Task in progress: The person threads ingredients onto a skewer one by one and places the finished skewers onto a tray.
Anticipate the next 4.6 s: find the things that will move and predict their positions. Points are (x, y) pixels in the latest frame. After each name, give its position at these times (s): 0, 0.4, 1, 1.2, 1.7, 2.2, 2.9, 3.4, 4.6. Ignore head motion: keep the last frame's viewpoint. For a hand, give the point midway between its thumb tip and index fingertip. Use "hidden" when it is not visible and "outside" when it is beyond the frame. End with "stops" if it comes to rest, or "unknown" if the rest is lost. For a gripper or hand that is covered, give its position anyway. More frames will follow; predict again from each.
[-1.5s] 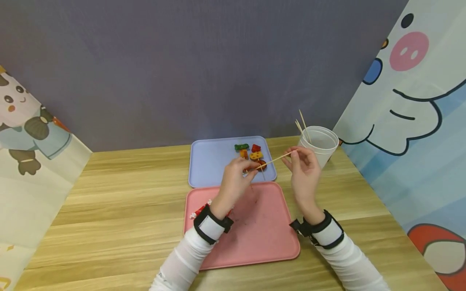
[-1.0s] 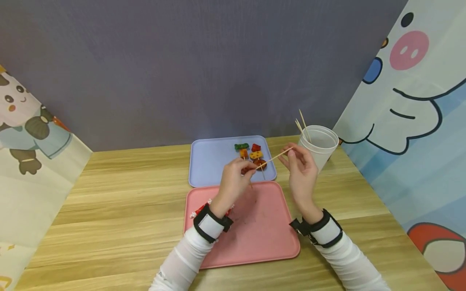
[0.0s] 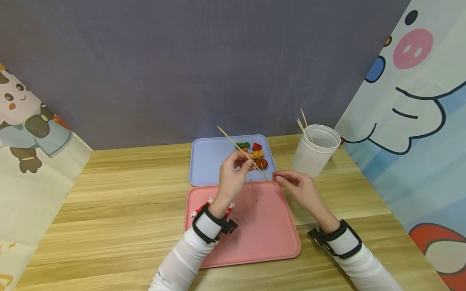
bamboo skewer: (247, 154) (247, 157) (249, 160) (254, 161) (266, 163) (277, 163) (280, 163) (279, 163) (258, 156)
red and white wrapped candy: (228, 213) (228, 213) (228, 213) (228, 213) (228, 213) (228, 213) (227, 214) (227, 214) (218, 173)
left hand: (254, 160) (253, 160) (252, 160) (247, 164) (238, 185) (229, 206) (225, 217) (225, 217) (218, 177)
right hand: (278, 177) (279, 185) (281, 188) (285, 189) (297, 190) (308, 188) (311, 189) (311, 189) (293, 179)

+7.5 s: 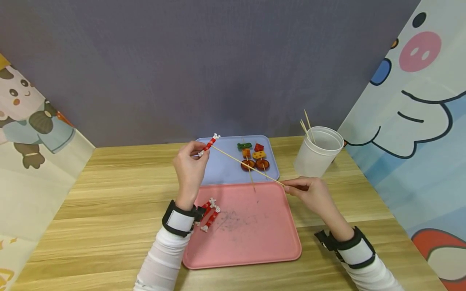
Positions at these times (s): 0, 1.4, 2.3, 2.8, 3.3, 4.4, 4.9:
bamboo skewer: (248, 166) (248, 167) (249, 167) (249, 166) (249, 167) (253, 165) (262, 167)
red and white wrapped candy: (208, 145) (226, 153) (240, 161) (252, 170) (258, 175) (265, 175) (274, 176)
left hand: (208, 147) (225, 157) (240, 166) (252, 176) (258, 181) (244, 177) (214, 186)
right hand: (286, 187) (284, 188) (282, 191) (281, 191) (281, 191) (286, 189) (295, 191)

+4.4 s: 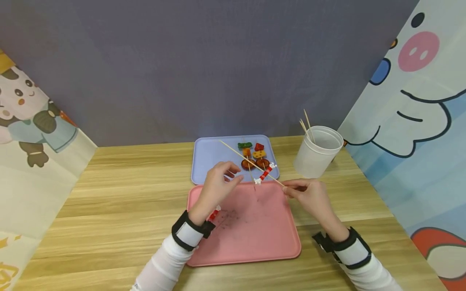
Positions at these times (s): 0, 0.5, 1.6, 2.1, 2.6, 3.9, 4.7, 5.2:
bamboo skewer: (253, 164) (262, 166) (273, 168) (273, 168) (270, 169) (248, 175) stops
red and white wrapped candy: (265, 174) (274, 175) (286, 178) (286, 178) (283, 178) (265, 185) stops
red and white wrapped candy: (204, 206) (204, 206) (204, 206) (204, 206) (205, 187) (208, 150) (209, 152) (212, 152)
left hand: (244, 175) (215, 185) (198, 214) (197, 214) (199, 193) (204, 156) (206, 158) (208, 159)
right hand: (286, 188) (294, 190) (306, 192) (307, 192) (304, 192) (289, 198) stops

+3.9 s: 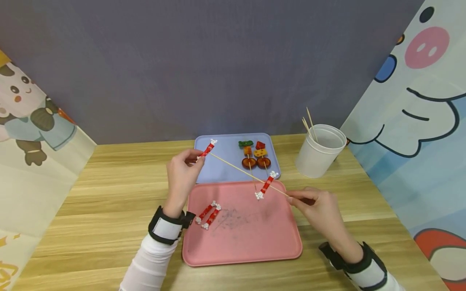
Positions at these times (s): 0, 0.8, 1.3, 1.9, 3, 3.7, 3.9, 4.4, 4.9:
red and white wrapped candy: (208, 150) (208, 151) (212, 152) (211, 152) (219, 157) (237, 167) (239, 168) (248, 174) (248, 174)
left hand: (204, 156) (206, 157) (208, 158) (209, 159) (218, 165) (233, 174) (237, 177) (244, 183) (245, 184)

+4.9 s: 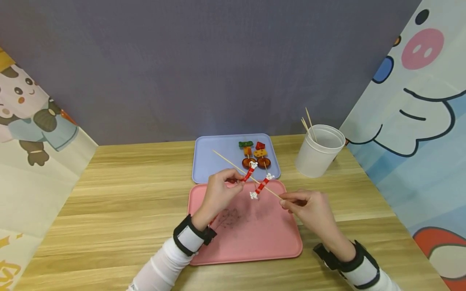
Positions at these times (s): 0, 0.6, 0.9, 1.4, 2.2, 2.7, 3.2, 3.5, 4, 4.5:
bamboo skewer: (248, 175) (251, 174) (258, 174) (267, 173) (273, 170) (274, 169) (272, 169) (268, 168) (257, 168) (249, 169)
red and white wrapped candy: (262, 186) (265, 185) (271, 183) (279, 182) (285, 179) (286, 179) (284, 179) (280, 177) (271, 177) (265, 180)
red and white wrapped candy: (248, 174) (251, 175) (257, 173) (266, 172) (272, 169) (273, 169) (272, 168) (267, 167) (257, 168) (250, 170)
red and white wrapped candy: (207, 212) (207, 212) (207, 212) (207, 212) (207, 212) (208, 210) (208, 209) (208, 189) (204, 167) (202, 155)
left hand: (245, 183) (236, 180) (222, 188) (212, 200) (205, 215) (205, 215) (205, 213) (207, 194) (204, 170) (202, 158)
right hand: (284, 202) (288, 198) (292, 197) (301, 197) (306, 194) (307, 193) (306, 193) (302, 192) (294, 192) (289, 194)

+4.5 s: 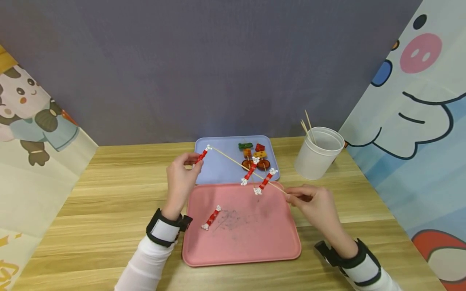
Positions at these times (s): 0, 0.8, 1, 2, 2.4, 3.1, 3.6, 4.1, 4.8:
red and white wrapped candy: (202, 156) (204, 142) (206, 140) (210, 142) (211, 142) (210, 143) (209, 143) (213, 143) (234, 154)
left hand: (202, 159) (203, 145) (205, 145) (208, 146) (210, 146) (209, 146) (207, 147) (213, 148) (234, 159)

